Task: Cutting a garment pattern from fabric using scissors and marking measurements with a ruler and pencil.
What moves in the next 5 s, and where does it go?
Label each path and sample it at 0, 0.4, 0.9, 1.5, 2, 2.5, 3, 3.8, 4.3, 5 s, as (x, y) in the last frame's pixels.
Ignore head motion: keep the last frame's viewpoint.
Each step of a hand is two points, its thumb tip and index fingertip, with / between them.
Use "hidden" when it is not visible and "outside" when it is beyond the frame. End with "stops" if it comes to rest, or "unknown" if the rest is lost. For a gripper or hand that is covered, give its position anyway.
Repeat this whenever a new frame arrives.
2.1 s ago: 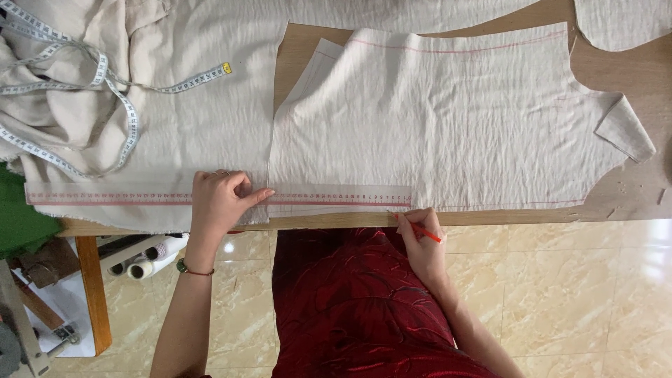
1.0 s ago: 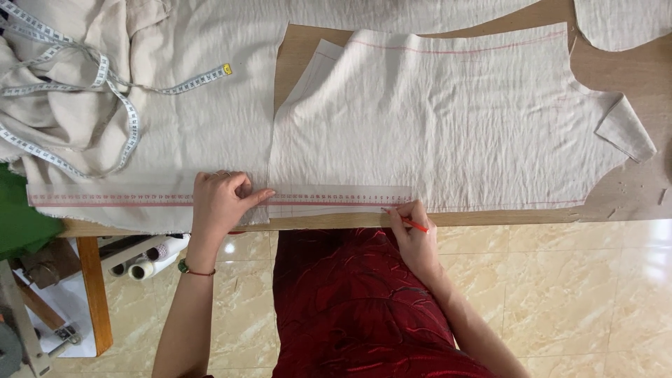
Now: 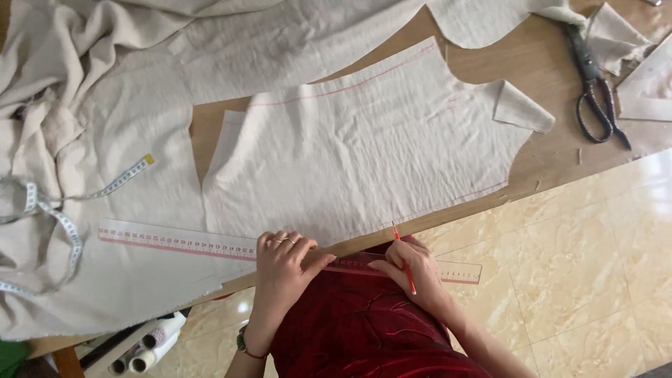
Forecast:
clear ruler with red markings: (291, 253) (420, 177) (471, 179) (458, 187) (465, 186) (467, 187) (451, 192) (437, 192) stops
red pencil: (404, 259) (505, 245) (516, 263) (501, 259) (516, 194) (510, 202) (475, 237) (483, 219) (488, 206) (489, 214)
left hand: (335, 255)/(312, 251) (424, 199)/(417, 163) (437, 207)/(444, 172) (465, 227)/(478, 195) (469, 228)/(474, 194) (469, 225)/(477, 194) (452, 234)/(463, 196) (441, 234)/(449, 200) stops
right hand: (371, 262)/(406, 266) (477, 235)/(503, 252) (495, 246)/(513, 268) (480, 246)/(491, 260) (503, 185)/(497, 188) (497, 198)/(497, 201) (473, 235)/(465, 233) (461, 234)/(453, 233) (486, 199)/(473, 199) (480, 204)/(474, 213)

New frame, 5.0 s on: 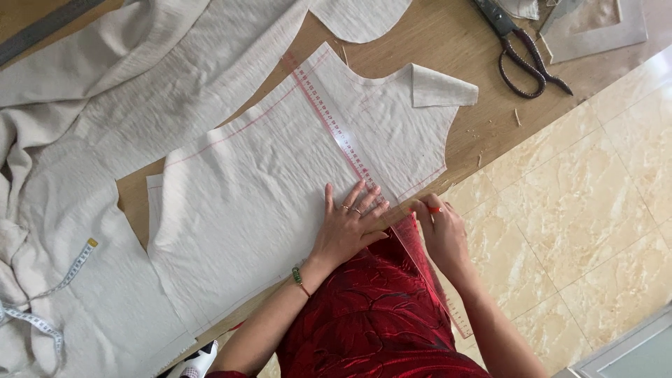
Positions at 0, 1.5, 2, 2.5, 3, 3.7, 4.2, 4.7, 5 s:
clear ruler with red markings: (378, 194) (354, 214) (354, 209) (353, 210) (321, 230) (332, 225) (330, 226) (333, 231) (333, 233)
red pencil: (428, 209) (418, 235) (398, 229) hidden hidden hidden (371, 236) (380, 252) hidden
left hand: (388, 236)/(389, 204) (362, 256)/(362, 219) (364, 253)/(362, 219) (363, 253)/(361, 218) (332, 277)/(329, 240) (339, 271)/(336, 233) stops
right hand: (416, 202)/(415, 211) (424, 229)/(404, 225) (393, 220)/(385, 225) (404, 237)/(398, 237) (364, 267)/(362, 263) (372, 262)/(367, 260) (369, 230)/(358, 232) (380, 247)/(368, 246) (376, 259)/(369, 254)

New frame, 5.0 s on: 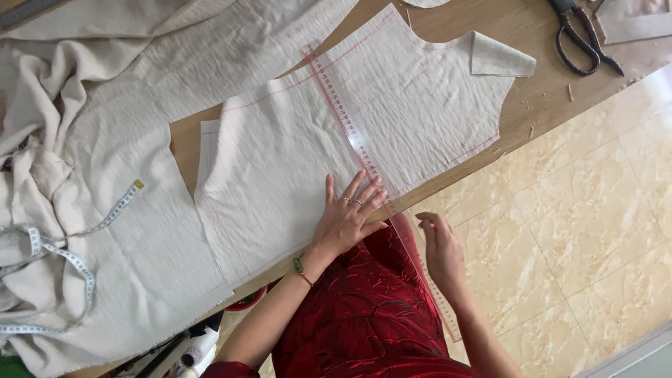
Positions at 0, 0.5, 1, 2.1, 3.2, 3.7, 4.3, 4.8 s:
clear ruler with red markings: (385, 191) (360, 217) (366, 212) (365, 214) (365, 216) (341, 226) stops
red pencil: hidden hidden hidden (394, 218) hidden hidden (385, 248) (363, 229)
left hand: (390, 226)/(386, 192) (377, 253)/(366, 221) (372, 249)/(367, 214) (372, 246)/(366, 214) (370, 248)/(365, 217) (347, 264)/(343, 233) stops
right hand: (426, 221)/(417, 217) (399, 255)/(394, 247) (397, 252)/(391, 245) (395, 216)/(387, 218) (401, 245)/(392, 239) (369, 259)/(365, 252) (399, 246)/(384, 237) (370, 229)/(359, 229)

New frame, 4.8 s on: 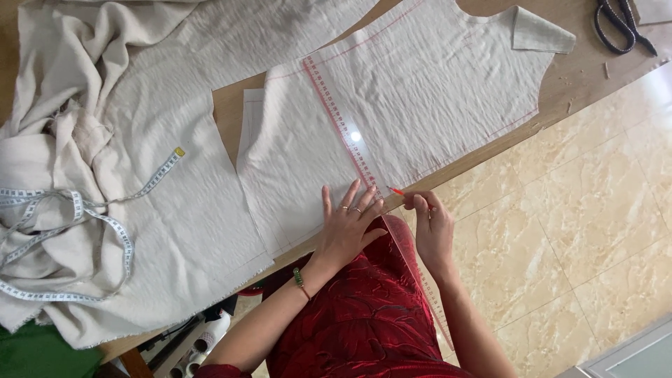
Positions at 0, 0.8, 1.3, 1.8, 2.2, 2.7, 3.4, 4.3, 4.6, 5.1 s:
clear ruler with red markings: (383, 197) (384, 200) (359, 205) (357, 213) (358, 213) (357, 212) (356, 213) (396, 199) (430, 172) (473, 119)
red pencil: (410, 197) (446, 219) (424, 218) (402, 217) (384, 217) (379, 211) hidden hidden hidden hidden
left hand: (389, 231)/(382, 203) (388, 232)/(381, 204) (364, 249)/(364, 218) (358, 247)/(355, 222) (360, 247)/(357, 219) (359, 246)/(357, 220) (356, 243)/(354, 222) (357, 221)/(353, 216) (364, 212)/(362, 209) (370, 204)/(366, 203)
right hand: (418, 196)/(405, 197) (435, 206)/(427, 215) (388, 241)/(383, 237) (395, 234)/(389, 228) (397, 215)/(382, 213) (387, 210)/(375, 211) (403, 230)/(397, 234) (415, 245)/(405, 245) (457, 212)/(442, 213) (512, 155)/(495, 160)

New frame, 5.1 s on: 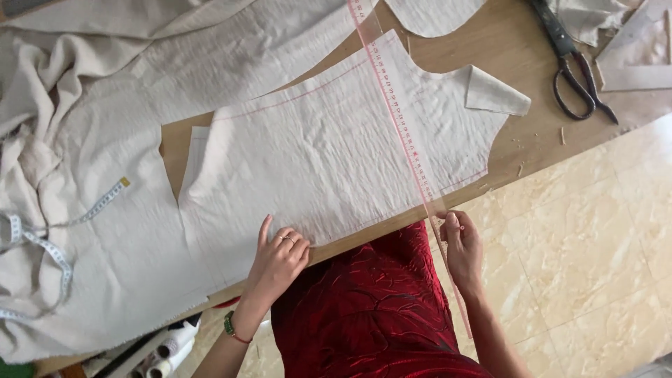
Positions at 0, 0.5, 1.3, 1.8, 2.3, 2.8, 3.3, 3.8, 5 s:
clear ruler with red markings: (421, 172) (416, 167) (411, 165) (407, 169) (410, 170) (408, 171) (405, 171) (404, 174) (404, 177)
left hand: (308, 248)/(305, 247) (305, 245)/(301, 247) (299, 233)/(296, 239) (310, 245)/(306, 249) (306, 241)/(303, 243) (302, 234)/(302, 234) stops

